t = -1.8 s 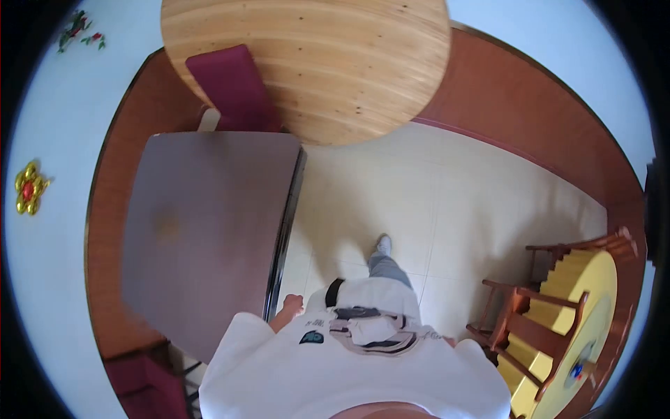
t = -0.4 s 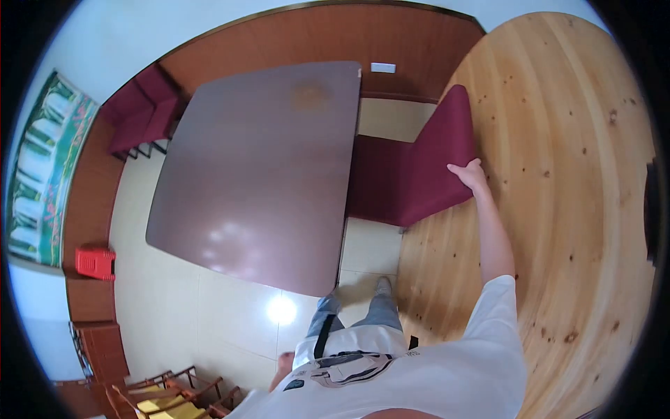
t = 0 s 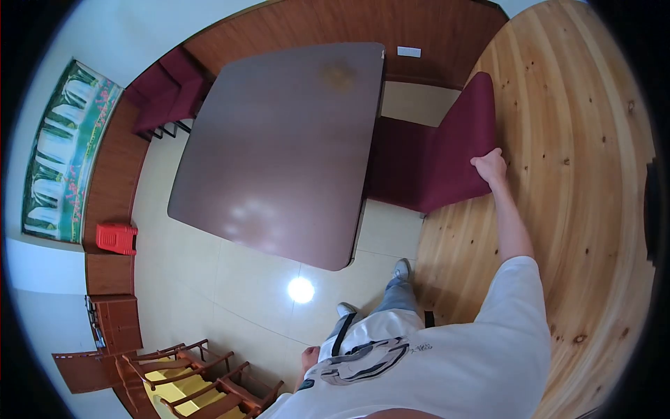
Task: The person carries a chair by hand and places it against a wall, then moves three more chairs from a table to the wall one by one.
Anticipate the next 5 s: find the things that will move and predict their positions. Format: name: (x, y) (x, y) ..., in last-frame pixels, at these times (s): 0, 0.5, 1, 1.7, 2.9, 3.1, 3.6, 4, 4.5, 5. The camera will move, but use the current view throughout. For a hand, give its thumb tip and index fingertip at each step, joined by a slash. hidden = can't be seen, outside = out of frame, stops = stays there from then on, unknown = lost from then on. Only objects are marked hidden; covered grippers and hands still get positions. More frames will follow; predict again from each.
maroon fabric-covered chair: (438, 161) (411, 229) (385, 269) (393, 259) (311, 360) (315, 355) (309, 356) (266, 376) (261, 379) (228, 379)
left hand: (318, 346)/(318, 348) (312, 336)/(315, 336) (343, 335)/(352, 337) (356, 318)/(373, 319) (301, 395)/(311, 398) (294, 395)/(303, 397) (287, 394)/(295, 395) (237, 392)/(242, 391) (213, 385)/(217, 384) (191, 373)/(197, 372)
right hand: (476, 161)/(494, 156) (434, 273)/(457, 266) (356, 340)/(380, 331) (448, 232)/(433, 229) (327, 386)/(323, 380) (331, 395)/(329, 387) (310, 416)/(299, 401) outside/(264, 413) outside outside/(230, 413)

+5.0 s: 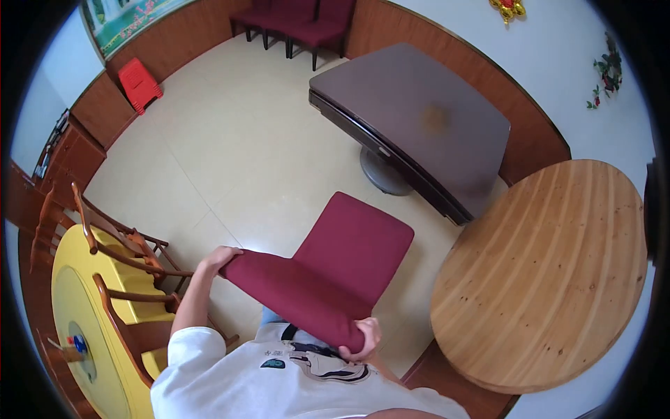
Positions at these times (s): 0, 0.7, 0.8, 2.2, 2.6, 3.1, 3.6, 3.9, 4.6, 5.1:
maroon fabric-covered chair: (325, 281) (248, 238) (245, 232) (182, 94) (211, 78) (240, 36) (254, 21) (267, 16) (304, 5) outside
left hand: (242, 252)/(243, 257) (209, 225)/(214, 224) (207, 217)/(211, 218) (180, 90)/(182, 92) (203, 58)/(206, 60) (240, 37)/(241, 39) (267, 16)/(268, 20) (286, 6)/(287, 10) (318, 7)/(319, 9) outside/(349, 0)
right hand: (341, 343)/(357, 326) (272, 313)/(289, 286) (264, 305)/(281, 280) (162, 114)/(173, 104) (206, 115)/(206, 118) (220, 38)/(222, 39) (229, 28)/(234, 26) (238, 27)/(239, 29) (283, 2)/(287, 2) outside

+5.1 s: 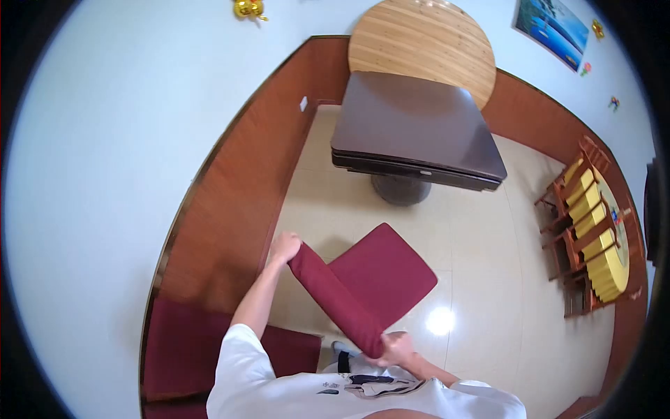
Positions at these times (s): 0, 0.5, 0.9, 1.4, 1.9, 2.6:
maroon fabric-covered chair: (356, 289) (330, 277) (336, 271) (324, 287) (286, 306) (247, 299)
left hand: (299, 240)/(300, 242) (292, 242)/(278, 232) (319, 341)/(301, 335) (325, 318)/(296, 325) (274, 313)/(251, 309) (210, 316)/(200, 318)
right hand: (365, 356)/(387, 347) (320, 346)/(337, 332) (351, 312)/(346, 305) (306, 273)/(275, 277) (281, 272)/(255, 266) (222, 266)/(206, 254)

